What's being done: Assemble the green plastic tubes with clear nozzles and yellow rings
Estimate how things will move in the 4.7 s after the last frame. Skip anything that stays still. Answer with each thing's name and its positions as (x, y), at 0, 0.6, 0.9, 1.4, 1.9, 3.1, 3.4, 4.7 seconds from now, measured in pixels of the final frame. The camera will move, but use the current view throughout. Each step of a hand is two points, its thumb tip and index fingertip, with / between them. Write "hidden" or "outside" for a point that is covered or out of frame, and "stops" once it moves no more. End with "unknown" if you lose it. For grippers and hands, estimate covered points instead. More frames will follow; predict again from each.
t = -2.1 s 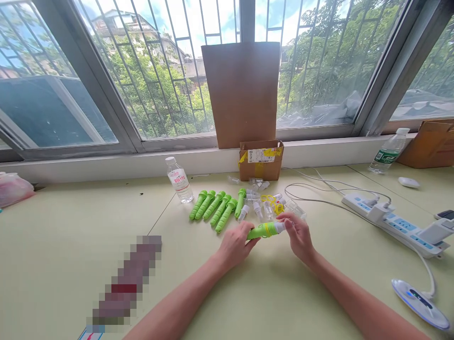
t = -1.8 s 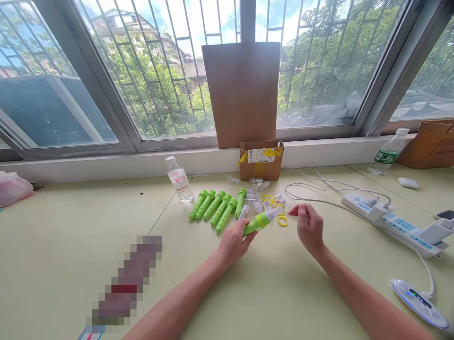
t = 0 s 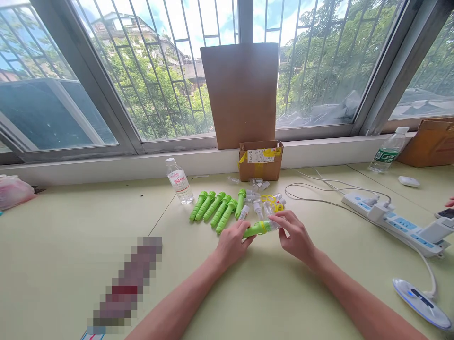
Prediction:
clear plastic cap: (275, 224) (275, 224) (277, 231) (279, 238) (279, 238) (277, 235) stops
left hand: (253, 235)/(250, 233) (251, 228)/(237, 218) (251, 232)/(241, 220) (254, 235)/(244, 226) (252, 233)/(246, 225) (237, 213)/(237, 215) (239, 215)/(238, 211) (241, 216)/(242, 213)
right hand: (283, 227)/(268, 219) (271, 230)/(267, 219) (270, 235)/(267, 225) (268, 241)/(265, 229) (267, 243)/(265, 230) (267, 237)/(268, 230) stops

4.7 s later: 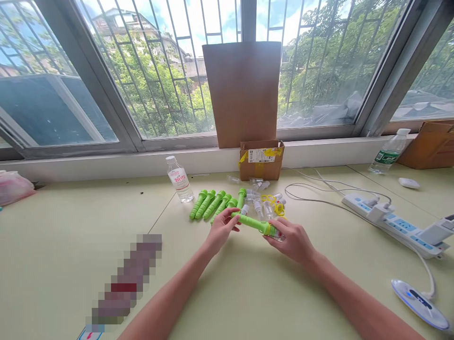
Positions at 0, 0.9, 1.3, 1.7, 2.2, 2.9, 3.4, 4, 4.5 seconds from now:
green tube with nozzle and yellow ring: (254, 224) (255, 225) (254, 226) (254, 227) (254, 228) (253, 227) (251, 229) (252, 231) (252, 236)
left hand: (241, 215)/(241, 212) (241, 216)/(241, 216) (240, 214)/(242, 216) (244, 218)/(240, 216) (242, 216)/(242, 219) (245, 222)/(241, 215) (246, 221)/(243, 227) (249, 227)/(244, 227) (246, 230)/(243, 239)

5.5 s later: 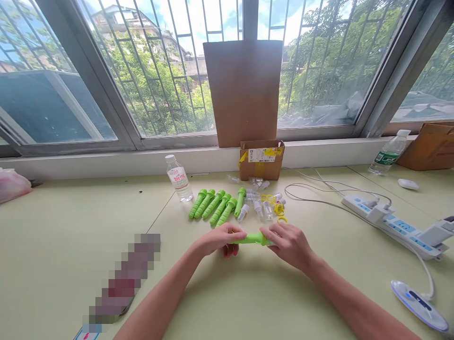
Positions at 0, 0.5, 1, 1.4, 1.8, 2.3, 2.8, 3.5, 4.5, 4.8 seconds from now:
green tube with nozzle and yellow ring: (252, 239) (253, 239) (253, 240) (254, 241) (256, 242) (255, 244) (256, 244) (251, 237) (250, 234) (249, 229)
clear plastic cap: (272, 241) (274, 243) (272, 243) (273, 245) (277, 245) (273, 246) (276, 246) (271, 242) (274, 236) (271, 228)
left hand: (247, 234)/(244, 245) (250, 239)/(251, 242) (251, 241)/(248, 248) (251, 244)/(248, 252) (255, 247)/(246, 255) (253, 244)/(248, 255) (255, 249)/(247, 256) (249, 238)/(240, 246) (250, 237)/(241, 236) (246, 234)/(239, 240)
right hand: (269, 236)/(263, 233) (270, 242)/(263, 235) (270, 236)/(262, 234) (270, 240)/(263, 236) (270, 247)/(269, 247) (271, 237)/(263, 236) (275, 245)/(269, 246) (267, 241)/(263, 233) (267, 244)/(261, 231) (267, 233)/(261, 224)

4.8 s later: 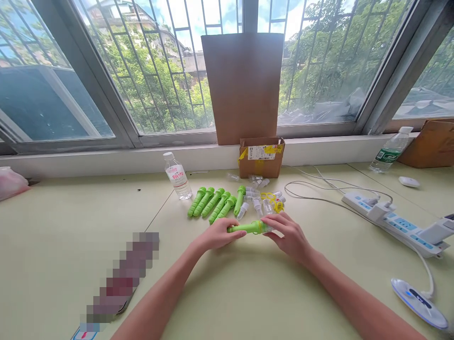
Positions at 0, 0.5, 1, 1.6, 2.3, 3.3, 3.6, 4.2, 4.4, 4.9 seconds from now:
left hand: (246, 232)/(239, 238) (246, 233)/(243, 235) (246, 237)/(243, 234) (243, 231)/(242, 238) (245, 236)/(243, 242) (246, 237)/(240, 244) stops

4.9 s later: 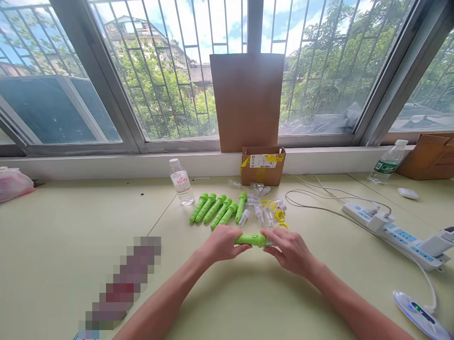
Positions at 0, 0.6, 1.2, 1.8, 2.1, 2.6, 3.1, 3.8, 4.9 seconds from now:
green tube with nozzle and yellow ring: (250, 240) (250, 234) (253, 238) (250, 240) (249, 243) (251, 241) (247, 228) (292, 214) (298, 214)
clear plastic cap: (271, 241) (271, 235) (273, 239) (270, 240) (268, 244) (270, 242) (270, 221) (286, 192) (291, 202)
left hand: (249, 246)/(236, 247) (249, 242)/(235, 245) (251, 245)/(233, 247) (245, 250)/(236, 253) (238, 248)/(236, 252) (235, 243)/(236, 243) (238, 229)/(237, 235) (257, 247)/(257, 238) (229, 226)/(226, 219)
right hand: (266, 246)/(262, 235) (269, 239)/(260, 232) (272, 245)/(265, 234) (272, 240)/(256, 239) (267, 246)/(259, 238) (266, 249)/(260, 237) (268, 237)/(279, 211) (285, 218)/(287, 210) (294, 220)/(295, 211)

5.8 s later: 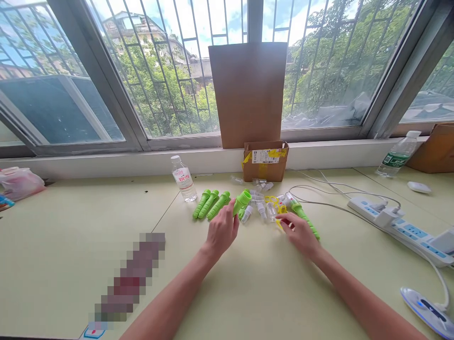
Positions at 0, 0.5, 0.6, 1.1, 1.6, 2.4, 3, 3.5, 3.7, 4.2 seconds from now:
green ribbed plastic tube: (238, 205) (248, 213) (250, 213) (256, 218) (259, 224) (262, 228) stops
left hand: (236, 215)/(235, 200) (244, 223)/(246, 208) (245, 225)/(248, 209) (246, 227)/(253, 214) (246, 228)/(254, 222) (247, 231)/(256, 226) (249, 232)/(257, 227) (247, 231)/(258, 225) stops
right hand: (281, 222)/(275, 220) (286, 219)/(282, 209) (287, 221)/(283, 212) (281, 224)/(278, 214) (280, 225)/(275, 217) (277, 226)/(271, 219) (277, 222)/(269, 221) (275, 223)/(273, 216) (275, 224)/(275, 224) (272, 231)/(274, 223)

